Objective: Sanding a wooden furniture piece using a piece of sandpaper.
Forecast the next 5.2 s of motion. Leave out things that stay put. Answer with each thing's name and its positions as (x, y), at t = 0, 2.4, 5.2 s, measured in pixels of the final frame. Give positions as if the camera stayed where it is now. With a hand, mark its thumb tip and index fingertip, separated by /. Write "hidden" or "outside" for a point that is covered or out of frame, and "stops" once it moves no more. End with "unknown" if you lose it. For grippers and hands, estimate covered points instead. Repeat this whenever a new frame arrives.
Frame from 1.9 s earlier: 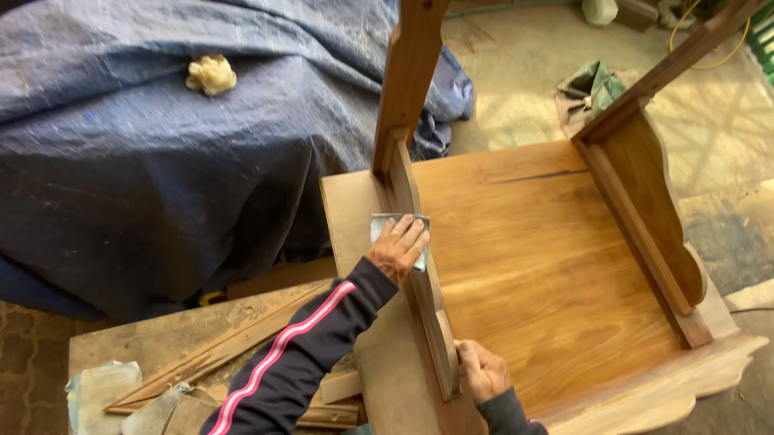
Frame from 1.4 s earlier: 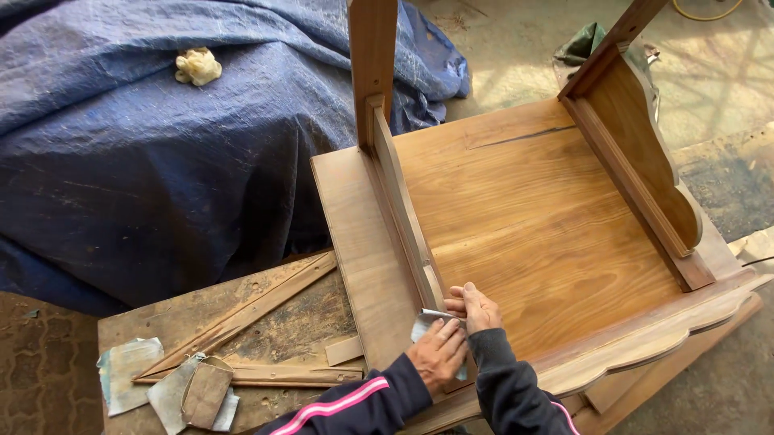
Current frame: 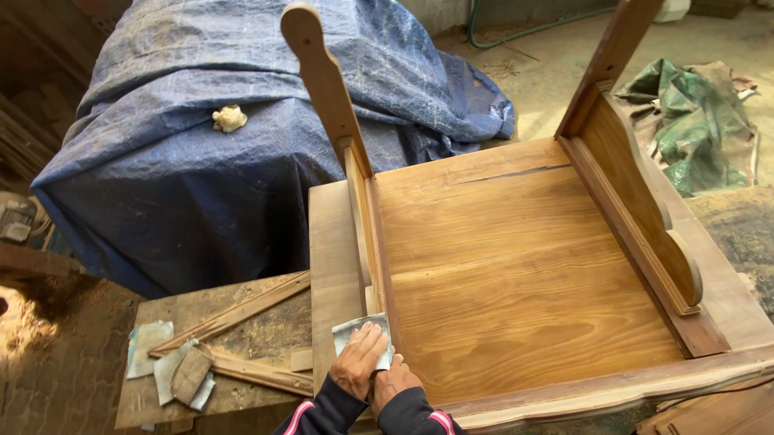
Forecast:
pale blue-backed sandpaper piece: (360, 337) (362, 235) (391, 263)
right hand: (383, 383)/(394, 350) (379, 244)/(358, 234) (404, 275)/(382, 261)

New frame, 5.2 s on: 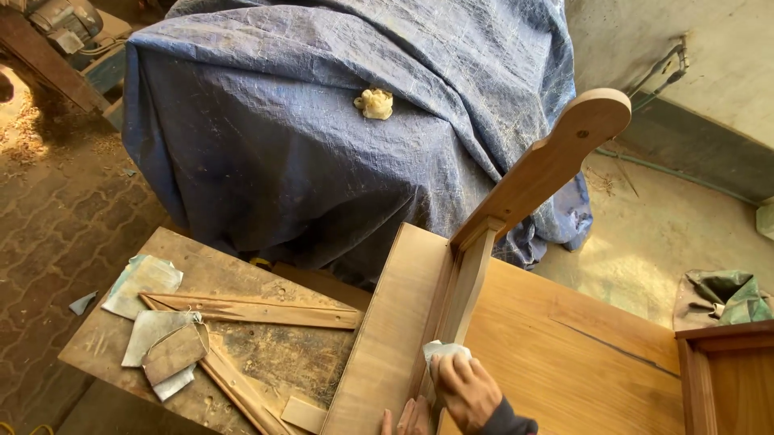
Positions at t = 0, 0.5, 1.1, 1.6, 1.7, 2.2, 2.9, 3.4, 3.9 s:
pale blue-backed sandpaper piece: (445, 355) (447, 359) (454, 311) (454, 321) (440, 372) (420, 420) (439, 400) (452, 431) outside
left hand: (426, 427)/(422, 408) (420, 430)/(415, 396) outside/(412, 394) outside/(405, 398) outside/(401, 399) outside/(383, 416) outside outside outside
right hand: (450, 376)/(438, 348) (458, 363)/(447, 339) (454, 346)/(444, 321) (454, 354)/(445, 334) (451, 400)/(434, 370) outside/(416, 418) outside/(428, 414) (457, 429)/(451, 415) outside/(382, 433)

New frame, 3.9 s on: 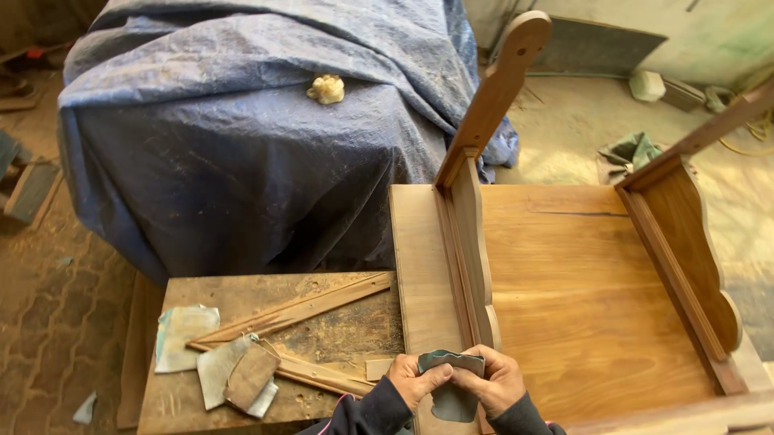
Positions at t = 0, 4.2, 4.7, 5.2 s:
pale blue-backed sandpaper piece: (452, 381) (467, 184) (464, 191) (460, 207)
left hand: (448, 375)/(451, 377) (469, 194)/(463, 184) (466, 198)/(463, 190) (464, 224)/(460, 210)

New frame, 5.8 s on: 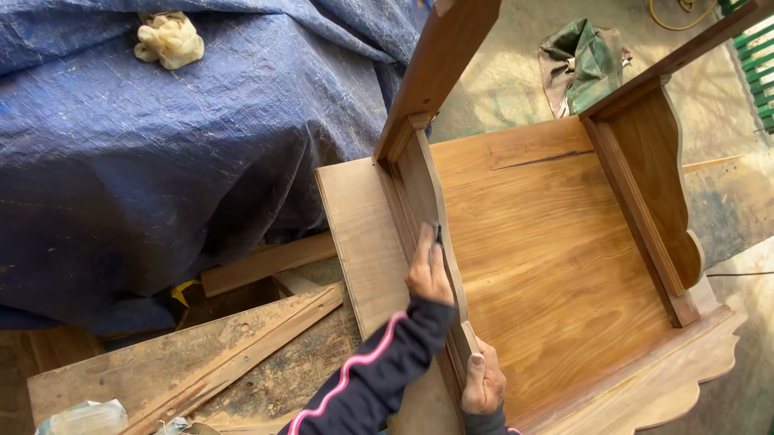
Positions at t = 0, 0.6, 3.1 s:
pale blue-backed sandpaper piece: (437, 236) (445, 337) (404, 167)
left hand: (436, 254)/(429, 232) (431, 334)/(431, 318) (410, 193)/(406, 176)

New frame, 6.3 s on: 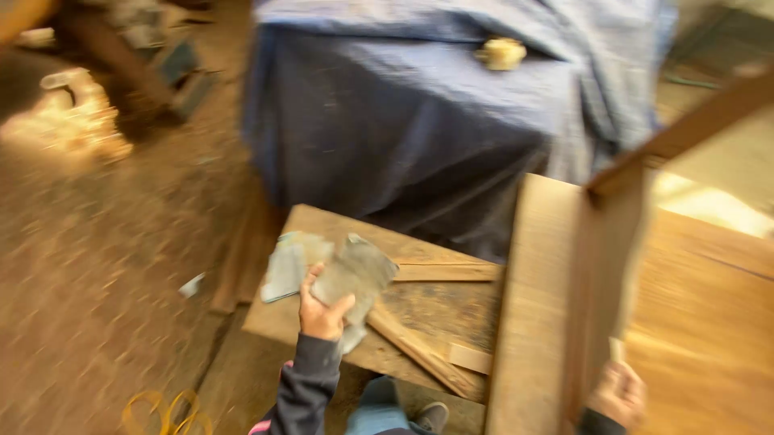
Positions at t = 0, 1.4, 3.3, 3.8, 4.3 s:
gray sandpaper piece: (354, 277) (589, 291) (594, 299) (597, 308) (585, 224)
left hand: (350, 297)/(325, 268) (581, 323)/(583, 298) (580, 300)/(586, 278) (594, 314)/(593, 282) (594, 234)/(590, 211)

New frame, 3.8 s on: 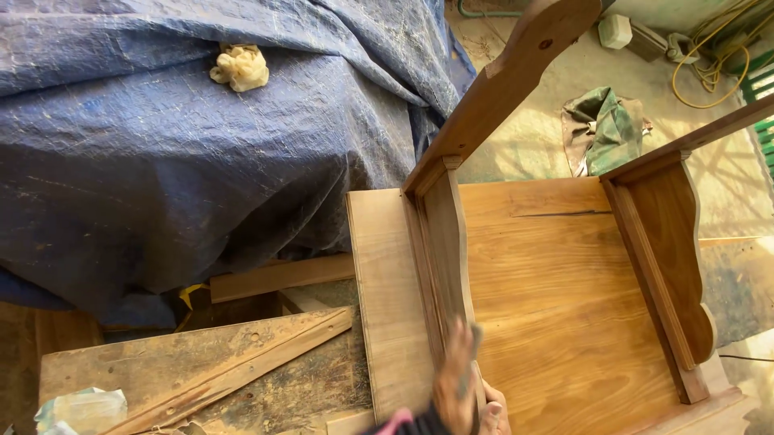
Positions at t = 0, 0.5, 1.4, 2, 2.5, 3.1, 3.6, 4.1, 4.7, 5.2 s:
gray sandpaper piece: (472, 348) (443, 252) (451, 257) (441, 202) (457, 194) (444, 271) (442, 305) (452, 346) (459, 347) (445, 433)
left hand: (471, 355)/(463, 317) (452, 264)/(445, 234) (457, 271)/(451, 262) (451, 208)/(444, 193) (470, 200)/(451, 172) (456, 316)/(457, 298) (458, 341)/(468, 353) (468, 380)/(471, 369) (468, 372)/(461, 342) outside/(442, 433)

